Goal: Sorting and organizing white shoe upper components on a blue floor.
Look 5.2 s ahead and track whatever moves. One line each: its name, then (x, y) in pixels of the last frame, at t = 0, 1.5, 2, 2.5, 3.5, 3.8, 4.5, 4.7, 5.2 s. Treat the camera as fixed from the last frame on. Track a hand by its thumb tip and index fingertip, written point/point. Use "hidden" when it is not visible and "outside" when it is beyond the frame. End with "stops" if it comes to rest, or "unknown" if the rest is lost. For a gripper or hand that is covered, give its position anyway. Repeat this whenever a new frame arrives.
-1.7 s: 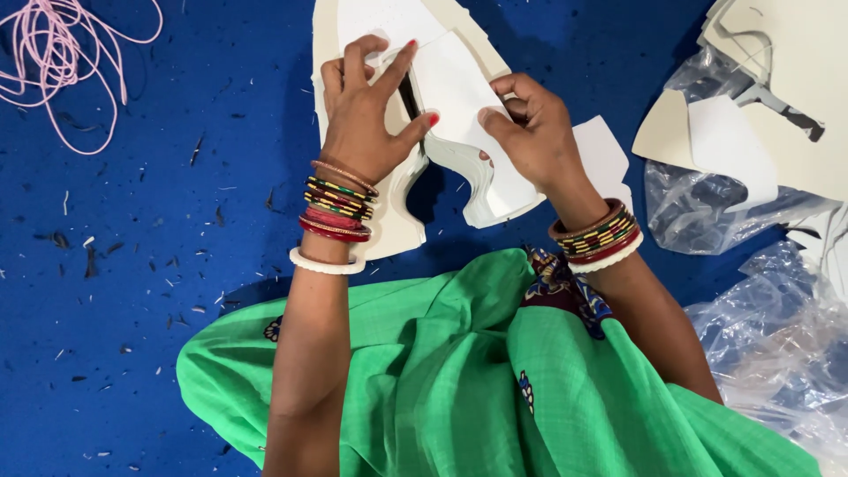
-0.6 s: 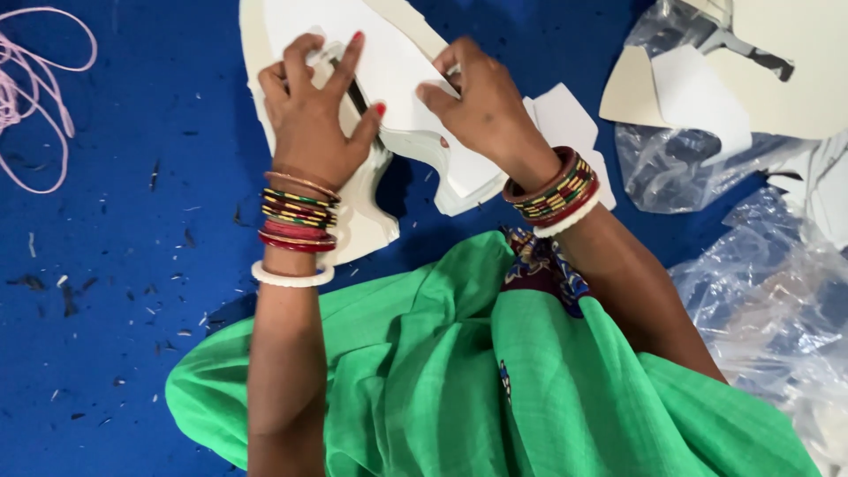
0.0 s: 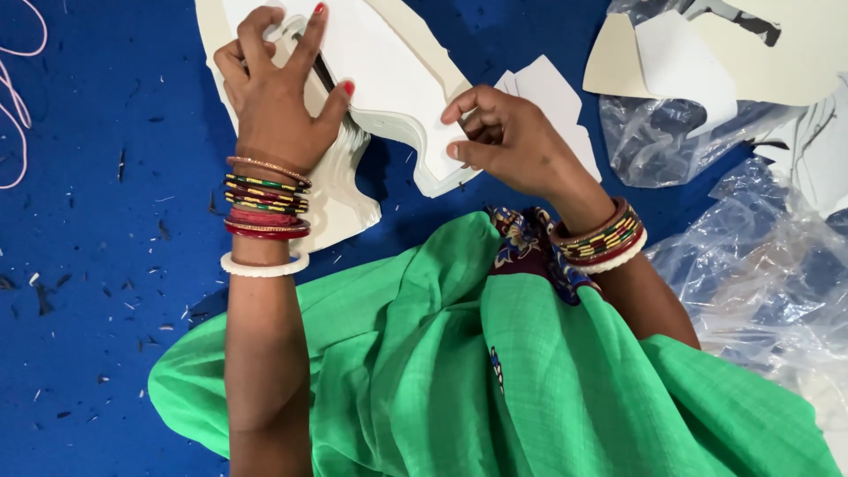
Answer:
white shoe side panel: (387, 77) (411, 101) stops
white shoe side panel: (550, 99) (550, 99) (550, 99) (553, 142) (533, 188) (542, 192) (598, 144) (567, 122) (499, 82)
white shoe side panel: hidden (588, 140) (588, 140) (588, 140) (548, 142) (570, 146) (719, 213) (736, 230) (743, 231)
white shoe side panel: hidden (588, 136) (588, 136) (588, 136) hidden hidden (692, 219) (698, 235) (730, 243)
right hand: (450, 151)/(447, 118) (647, 203)/(664, 183) (599, 197)/(621, 170) (591, 205)/(610, 186) (548, 151)/(558, 117) (580, 148)/(582, 135) (711, 231)/(700, 242) (716, 265)/(708, 275) (815, 318)/(807, 303)

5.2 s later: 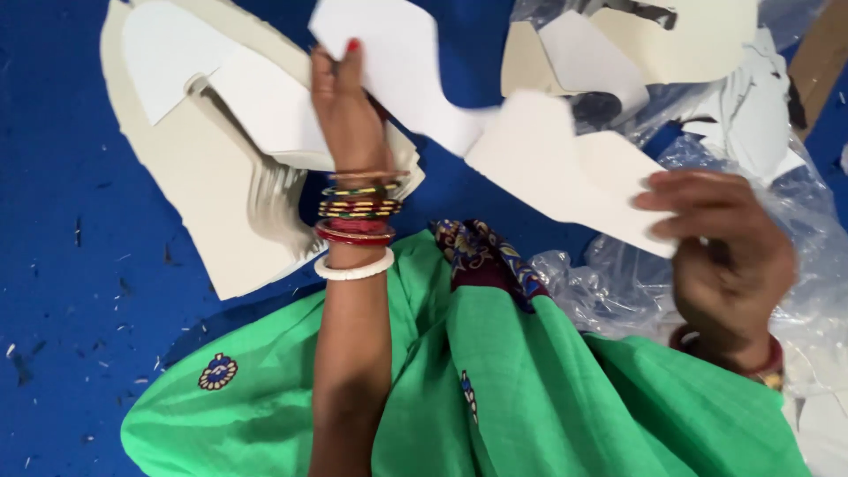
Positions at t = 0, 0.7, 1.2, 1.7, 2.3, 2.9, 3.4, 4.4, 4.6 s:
white shoe side panel: (395, 64) (161, 134) (454, 57) (438, 169) (453, 107) (428, 101) (478, 61) (477, 110) (472, 106)
white shoe side panel: (570, 172) (496, 67) (541, 180) (499, 161) (418, 137) (392, 113) (453, 93) (463, 117) (460, 126)
white shoe side panel: (583, 183) (524, 66) (576, 147) (493, 117) (463, 194) (758, 43) (522, 142) (553, 149) (524, 135)
left hand: (348, 49)/(349, 26) (62, 124)/(84, 54) (437, 101)/(394, 60) (437, 74)/(415, 142) (380, 70)/(429, 82) (374, 93)/(394, 113) (432, 48)/(390, 3) (451, 102)/(441, 51) (453, 100)/(451, 84)
right hand: (687, 237)/(663, 226) (569, 90)/(560, 87) (579, 188)/(581, 212) (511, 239)/(496, 238) (481, 269)/(462, 261) (808, 103)/(794, 83) (552, 114)/(520, 93) (563, 88)/(540, 77) (532, 96)/(508, 81)

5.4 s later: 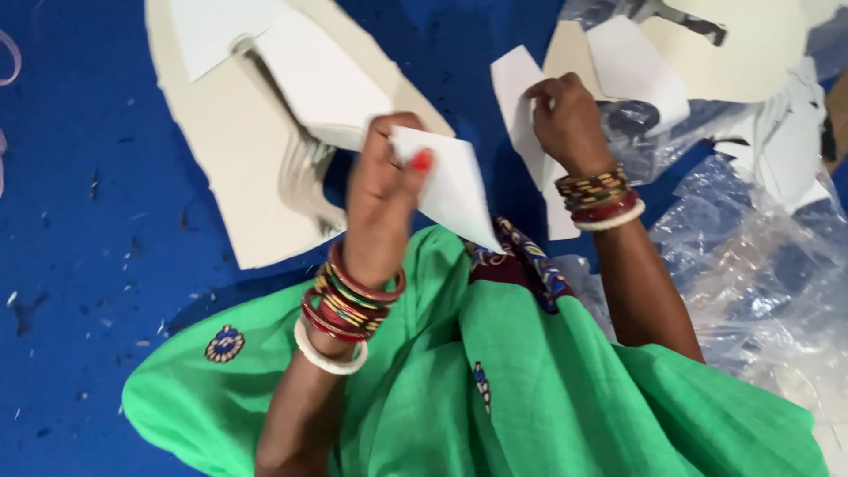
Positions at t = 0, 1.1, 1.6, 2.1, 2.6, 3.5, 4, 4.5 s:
white shoe side panel: (448, 183) (218, 199) (247, 171) (259, 165) (255, 166) stops
left hand: (426, 157)/(427, 136) (218, 241)/(172, 198) (231, 195)/(163, 150) (244, 193)/(191, 148) (241, 190)/(188, 146) (299, 251)/(237, 193) (297, 247)/(271, 218) (296, 247)/(272, 217)
right hand: (538, 101)/(529, 94) (270, 235)/(260, 207) (274, 118)/(237, 49) (272, 121)/(235, 56) (278, 99)/(234, 40) (250, 142)/(206, 85) (250, 137)/(210, 78) (252, 137)/(213, 81)

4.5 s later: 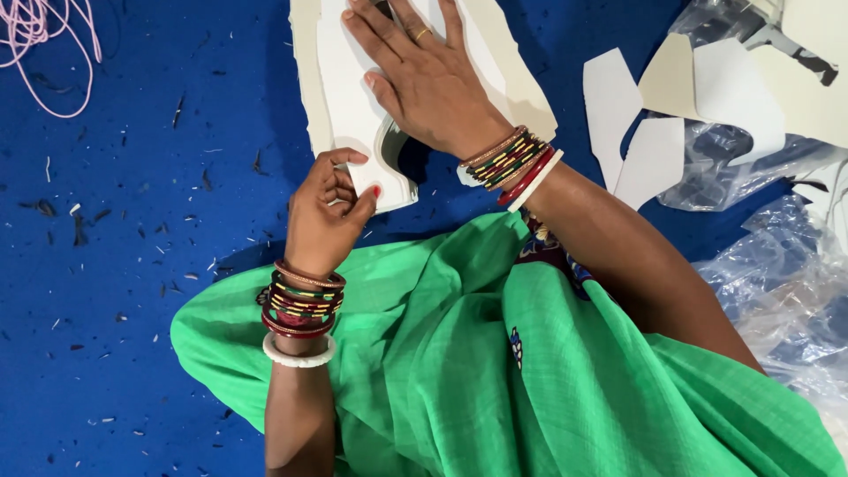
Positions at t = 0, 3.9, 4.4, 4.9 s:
white shoe side panel: (354, 103) (352, 123) stops

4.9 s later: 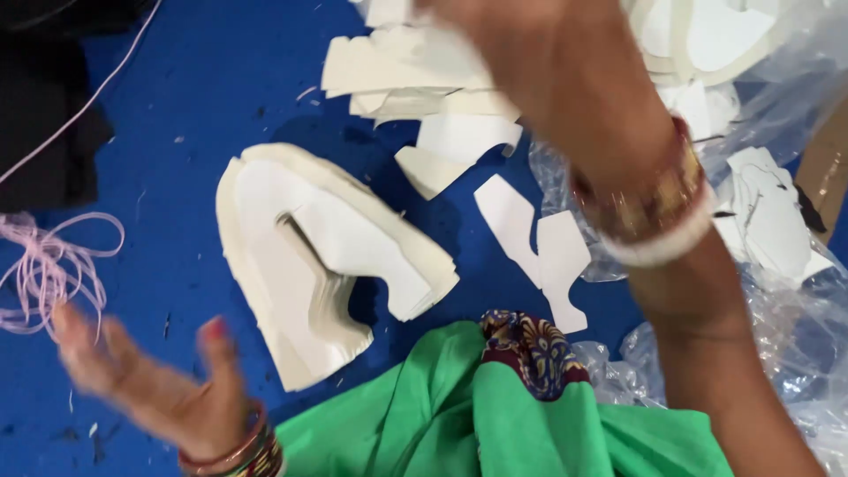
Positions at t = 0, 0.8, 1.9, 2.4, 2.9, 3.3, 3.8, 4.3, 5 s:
cream U-shaped shoe upper: (401, 123) (312, 222) (324, 215) stops
white rounded toe piece: hidden hidden (675, 112) (698, 108) (714, 168) (683, 233) (676, 195) (520, 230) (381, 284)
small bunch of white toe pieces: hidden hidden (656, 122) (674, 123) (710, 200) (656, 274) (663, 284) (590, 229) (590, 229)
white rounded toe piece: hidden hidden (612, 150) (620, 140) (631, 183) (614, 179) stops
left hand: (223, 321)/(82, 343) (243, 261)/(191, 241) (217, 267)/(193, 259) (216, 291)/(199, 282) (492, 246)/(479, 187) (641, 231)/(640, 231) (668, 292)/(670, 236) (525, 277)/(554, 266) (348, 336)/(335, 301)
right hand: (494, 40)/(482, 36) (307, 173)/(308, 156) (688, 106)/(724, 83) (718, 130)/(726, 122) (787, 149)/(794, 153) (737, 243)/(751, 245) (737, 169)/(777, 152) (529, 184)/(516, 178) (378, 233)/(374, 230)

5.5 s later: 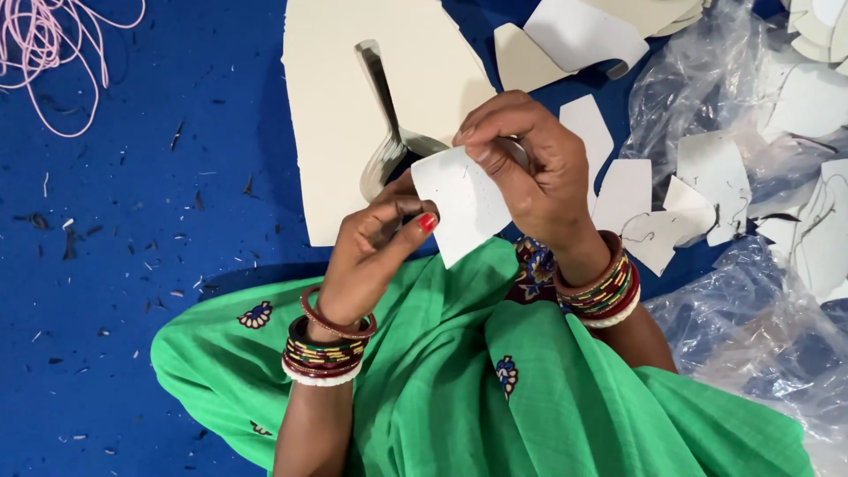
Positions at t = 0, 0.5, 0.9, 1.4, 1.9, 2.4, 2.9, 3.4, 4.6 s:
white rounded toe piece: (461, 201) (484, 158) (481, 159) (342, 83) outside (345, 1) (350, 0) outside outside
small bunch of white toe pieces: (669, 225) (669, 225) (669, 225) (669, 225) (669, 225) (669, 225) (669, 225) (669, 225) (708, 206)
left hand: (426, 226)/(439, 216) (232, 232)/(130, 207) (212, 244)/(84, 210) (325, 136)/(311, 111) (323, 51)/(304, 20) (323, 46)/(303, 17) (326, 43)/(306, 19) (328, 40)/(309, 2) (359, 103)/(315, 50)
right hand: (473, 145)/(477, 137) (513, 104)/(507, 104) (494, 120)/(496, 90) (421, 132)/(418, 77) (390, 5)/outside outside outside (387, 1)/outside (637, 186)/(680, 163)

